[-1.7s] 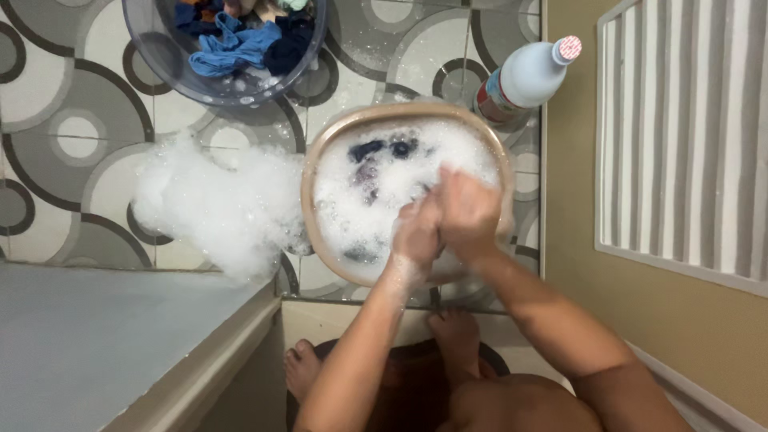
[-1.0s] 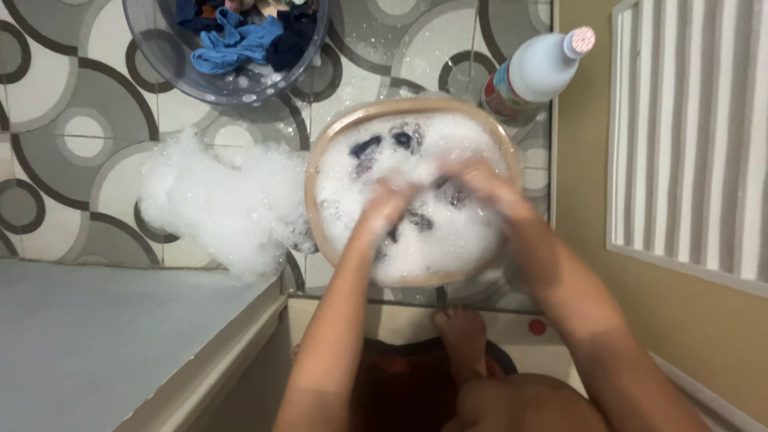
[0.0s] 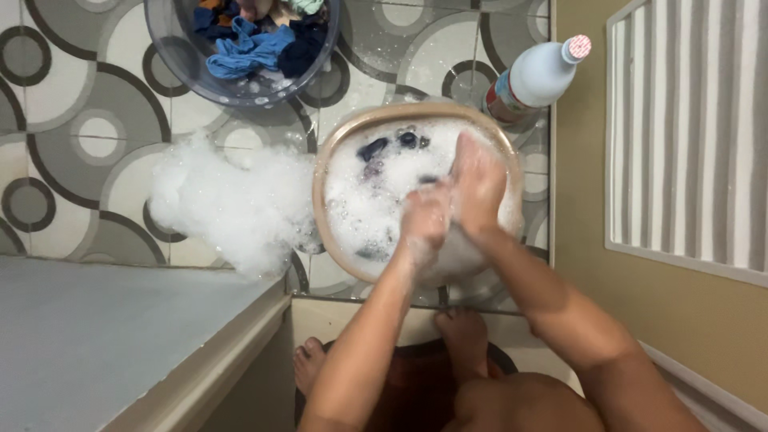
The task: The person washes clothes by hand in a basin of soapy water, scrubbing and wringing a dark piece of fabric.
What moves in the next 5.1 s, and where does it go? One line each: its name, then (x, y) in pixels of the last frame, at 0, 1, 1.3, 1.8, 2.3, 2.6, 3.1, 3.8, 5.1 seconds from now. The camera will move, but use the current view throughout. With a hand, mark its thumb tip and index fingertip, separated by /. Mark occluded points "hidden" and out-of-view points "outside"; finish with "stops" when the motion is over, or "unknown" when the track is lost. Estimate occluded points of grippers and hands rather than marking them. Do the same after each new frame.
dark gray-brown garment: (434, 184) (430, 190) (437, 204) (427, 198) (430, 222) (424, 208) (465, 198) (450, 205) (438, 196)
left hand: (445, 195)/(450, 198) (440, 188)/(451, 190) (421, 182)/(418, 191) (416, 202)/(402, 190) (437, 183)/(451, 185) (440, 190)/(452, 199) (425, 176)/(438, 190) (450, 192)/(451, 184) (455, 186)/(467, 196)
right hand: (466, 156)/(460, 169) (449, 152)/(452, 181) (439, 177)/(444, 185) (438, 184)/(442, 182) (452, 172)/(456, 153) (435, 175)/(446, 195) (493, 176)/(477, 183) (446, 165)/(450, 191) (463, 179)/(463, 182)

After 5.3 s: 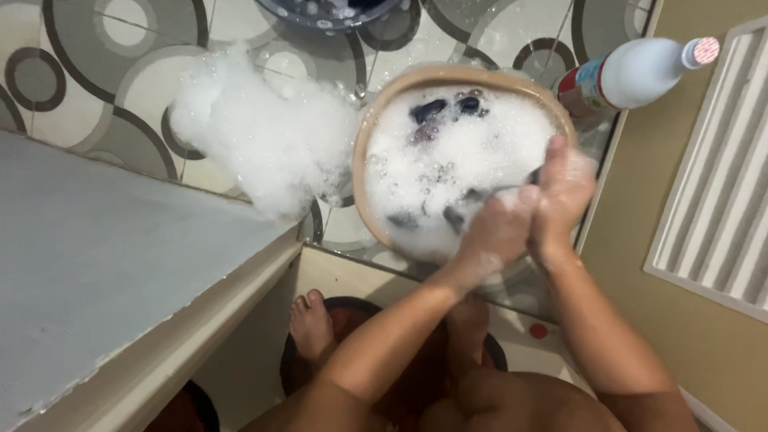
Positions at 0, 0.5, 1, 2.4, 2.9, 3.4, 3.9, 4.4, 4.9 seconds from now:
dark gray-brown garment: (498, 196) (490, 199) (483, 202) (508, 178) (511, 189) (495, 190) (516, 177) (493, 186) (490, 185)
left hand: (536, 210)/(532, 206) (492, 179)/(499, 189) (487, 164)/(491, 189) (514, 208)/(499, 177) (468, 149)/(490, 152) (484, 162)/(509, 171) (489, 158)/(512, 167) (483, 160)/(506, 177) (451, 140)/(490, 143)
right hand: (546, 163)/(537, 185) (512, 174)/(517, 172) (498, 171)/(492, 193) (520, 144)/(520, 165) (582, 165)/(573, 167) (484, 173)/(488, 161) (563, 131)/(566, 127) (526, 112)/(525, 113) (569, 180)/(543, 163)

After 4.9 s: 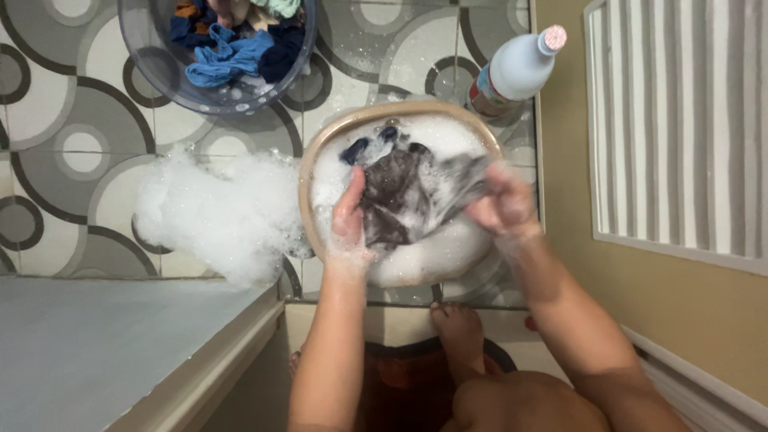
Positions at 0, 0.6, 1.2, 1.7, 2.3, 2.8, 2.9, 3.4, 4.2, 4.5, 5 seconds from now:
dark gray-brown garment: (414, 196) (427, 210) (434, 184) (431, 207) (435, 172) (422, 204) (415, 191) (419, 208) (429, 194) (446, 192) (422, 217)
left hand: (359, 168)/(399, 159) (420, 191)/(438, 188) (388, 183)/(414, 183) (436, 192)/(438, 195) (380, 167)/(401, 172) (410, 194)/(422, 198) (404, 194)/(414, 190) (423, 220)/(413, 209) (416, 186)/(424, 167) (436, 195)/(432, 191) (423, 237)/(415, 218)
right hand: (485, 171)/(460, 163) (422, 174)/(422, 158) (460, 151)/(473, 131) (424, 152)/(423, 155) (494, 124)/(455, 125) (410, 198)/(412, 186) (411, 202)/(417, 192) (427, 222)/(439, 217) (416, 204)/(413, 201) (448, 171)/(441, 159) (441, 212)/(452, 213)

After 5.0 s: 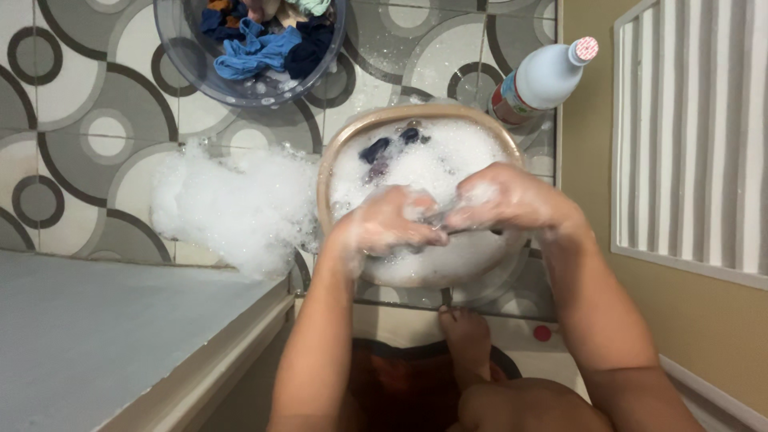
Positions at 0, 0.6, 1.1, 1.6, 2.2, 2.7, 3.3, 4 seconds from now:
dark gray-brown garment: (437, 220) (439, 208) (448, 198) (439, 178) (418, 201) (443, 195) (445, 203) (452, 192)
left hand: (437, 240)/(428, 221) (433, 189)/(452, 185) (444, 189)/(443, 186) (395, 180)/(411, 164) (413, 180)/(428, 178) (423, 200)/(424, 193) (412, 180)/(413, 197) (426, 188)/(444, 176)
right hand: (457, 216)/(467, 217) (438, 179)/(438, 170) (446, 188)/(435, 182) (494, 132)/(462, 136) (400, 204)/(402, 191) (456, 140)/(453, 147) (488, 192)/(484, 199) (419, 204)/(427, 200)

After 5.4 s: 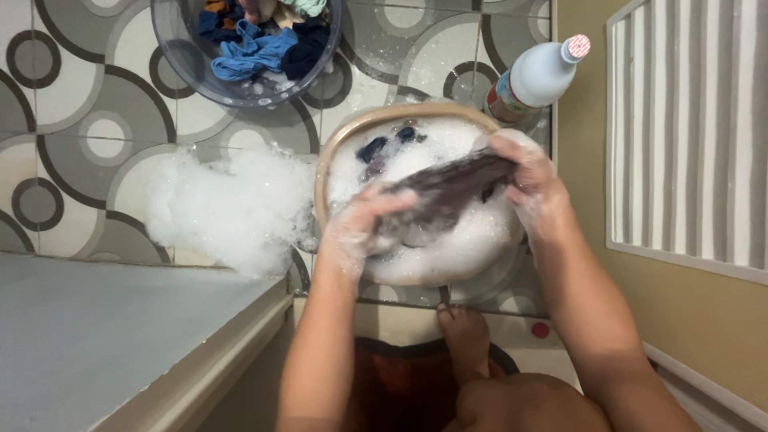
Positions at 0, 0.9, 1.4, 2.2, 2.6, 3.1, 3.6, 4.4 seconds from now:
dark gray-brown garment: (444, 194) (427, 193) (447, 184) (448, 230) (460, 179) (429, 192) (446, 175) (455, 186)
left hand: (417, 189)/(425, 189) (378, 161)/(430, 163) (398, 174)/(412, 179) (462, 187)/(460, 210) (404, 165)/(420, 169) (430, 182)/(439, 187) (387, 161)/(390, 163) (452, 173)/(455, 162)
right hand: (493, 136)/(485, 138) (477, 160)/(467, 183) (517, 144)/(491, 147) (455, 196)/(433, 173) (519, 126)/(500, 122) (426, 169)/(427, 152) (505, 131)/(482, 134) (444, 166)/(436, 146)

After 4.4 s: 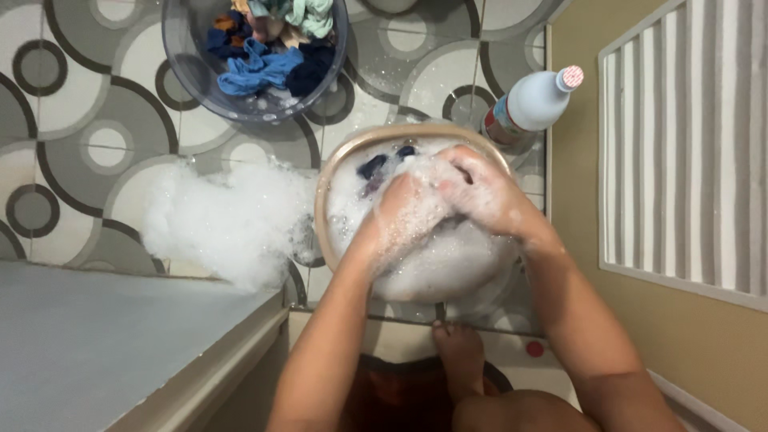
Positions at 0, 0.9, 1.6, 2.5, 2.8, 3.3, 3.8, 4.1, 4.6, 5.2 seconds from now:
dark gray-brown garment: (456, 204) (438, 180) (466, 189) (424, 224) (437, 217) (429, 225) (433, 232) (423, 203) (436, 213) (436, 213)
left hand: (454, 192)/(457, 181) (419, 173)/(436, 173) (378, 197)/(376, 198) (369, 193)/(370, 194) (375, 197)/(378, 185) (414, 193)/(429, 196) (420, 203)/(435, 207) (384, 177)/(402, 174) (418, 200)/(425, 184) (416, 200)/(419, 207)
right hand: (445, 185)/(438, 165) (422, 206)/(418, 200) (572, 127)/(551, 145) (508, 231)/(496, 222) (538, 178)/(523, 174) (464, 191)/(460, 190) (413, 198)/(424, 185) (453, 168)/(449, 168) (413, 215)/(416, 211) (411, 226)/(417, 223)

